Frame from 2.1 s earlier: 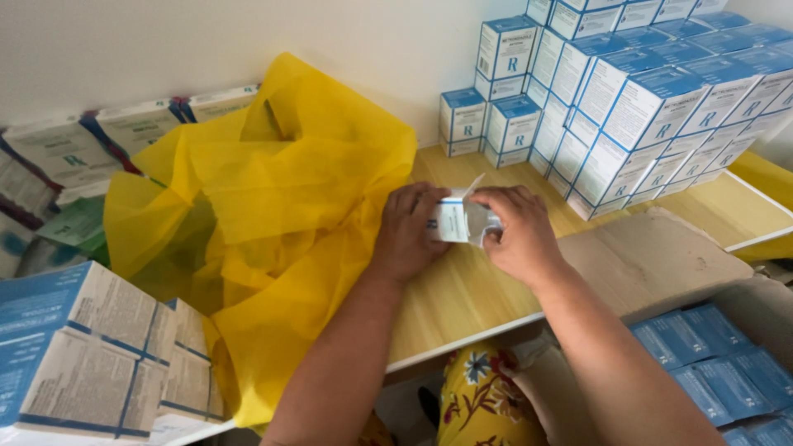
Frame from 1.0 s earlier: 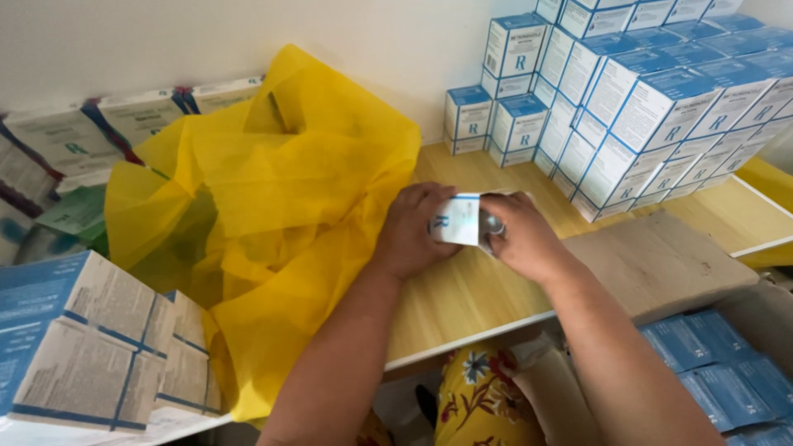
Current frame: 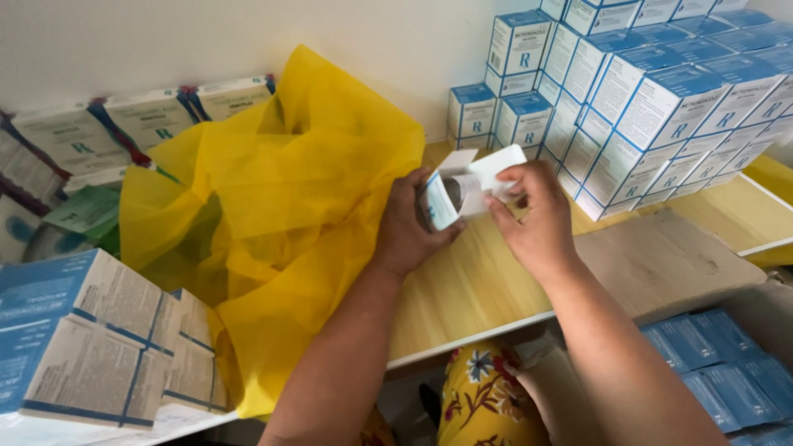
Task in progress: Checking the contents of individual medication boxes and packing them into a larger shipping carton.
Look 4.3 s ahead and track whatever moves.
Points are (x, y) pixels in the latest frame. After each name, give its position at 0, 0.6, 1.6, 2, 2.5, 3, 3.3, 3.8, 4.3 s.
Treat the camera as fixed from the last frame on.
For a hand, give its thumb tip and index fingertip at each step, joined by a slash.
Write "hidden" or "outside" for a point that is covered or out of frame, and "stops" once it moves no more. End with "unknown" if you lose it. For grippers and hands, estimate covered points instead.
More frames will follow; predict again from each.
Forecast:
blue and white medication box: (446, 198) (453, 202) (485, 231) outside outside outside hidden hidden hidden
blue and white medication box: (522, 126) (522, 126) (522, 126) (522, 126) (522, 126) (522, 126) (522, 126) (522, 126) (504, 145)
left hand: (462, 225)/(426, 173) (462, 227)/(446, 191) (482, 271)/(480, 181) (535, 275)/(555, 213) outside outside/(746, 444) (571, 248)/(593, 237) (420, 225)/(421, 220) (423, 226)/(427, 213)
right hand: (486, 201)/(503, 179) (458, 218)/(463, 179) (484, 227)/(482, 170) outside outside outside/(780, 442) (584, 261)/(602, 230) (489, 171)/(512, 115) (508, 159)/(498, 131)

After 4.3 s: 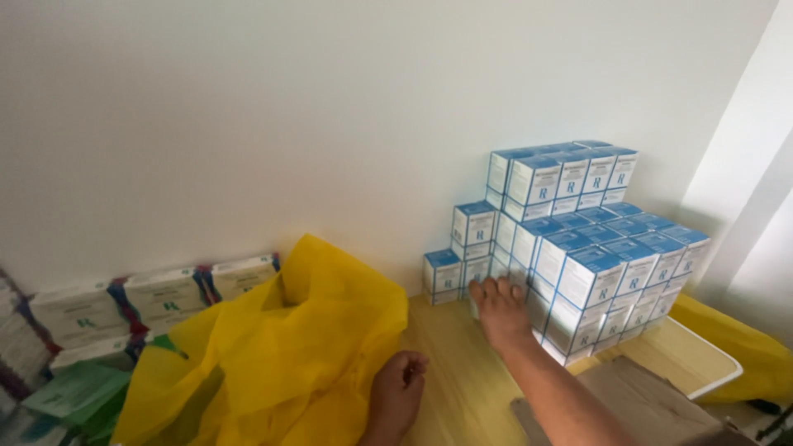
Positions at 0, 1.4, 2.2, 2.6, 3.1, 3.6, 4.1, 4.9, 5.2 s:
blue and white medication box: (483, 297) (438, 358) (432, 359) (438, 365) (435, 368) (439, 372) (426, 358) (415, 352) (417, 354)
left hand: (420, 378)/(423, 364) (443, 378)/(423, 334) (438, 378)/(421, 336) (439, 386)/(429, 340) (439, 386)/(429, 341) (440, 390)/(435, 346) (426, 369)/(417, 333) (420, 366)/(404, 329) (423, 366)/(408, 330)
right hand: (489, 309)/(477, 286) (475, 347)/(474, 324) (448, 368)/(444, 342) (450, 371)/(458, 343) (450, 375)/(439, 353) (457, 383)/(451, 364) (444, 369)/(451, 346) (485, 335)/(490, 321) (479, 335)/(486, 323)

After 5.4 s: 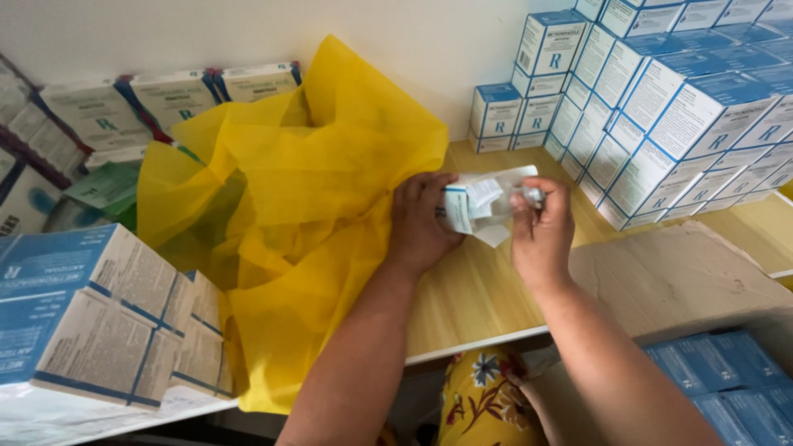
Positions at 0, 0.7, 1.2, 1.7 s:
blue and white medication box: (458, 208) (461, 207) (463, 208) (489, 199)
clear medicine bottle: (503, 203) (493, 212) (496, 197) (499, 181)
left hand: (462, 225)/(452, 178) (464, 223)/(453, 178) (468, 224)/(454, 178) (428, 195)/(378, 144)
right hand: (515, 196)/(530, 184) (486, 209)/(493, 193) (487, 216)/(481, 200) (489, 214)/(486, 195)

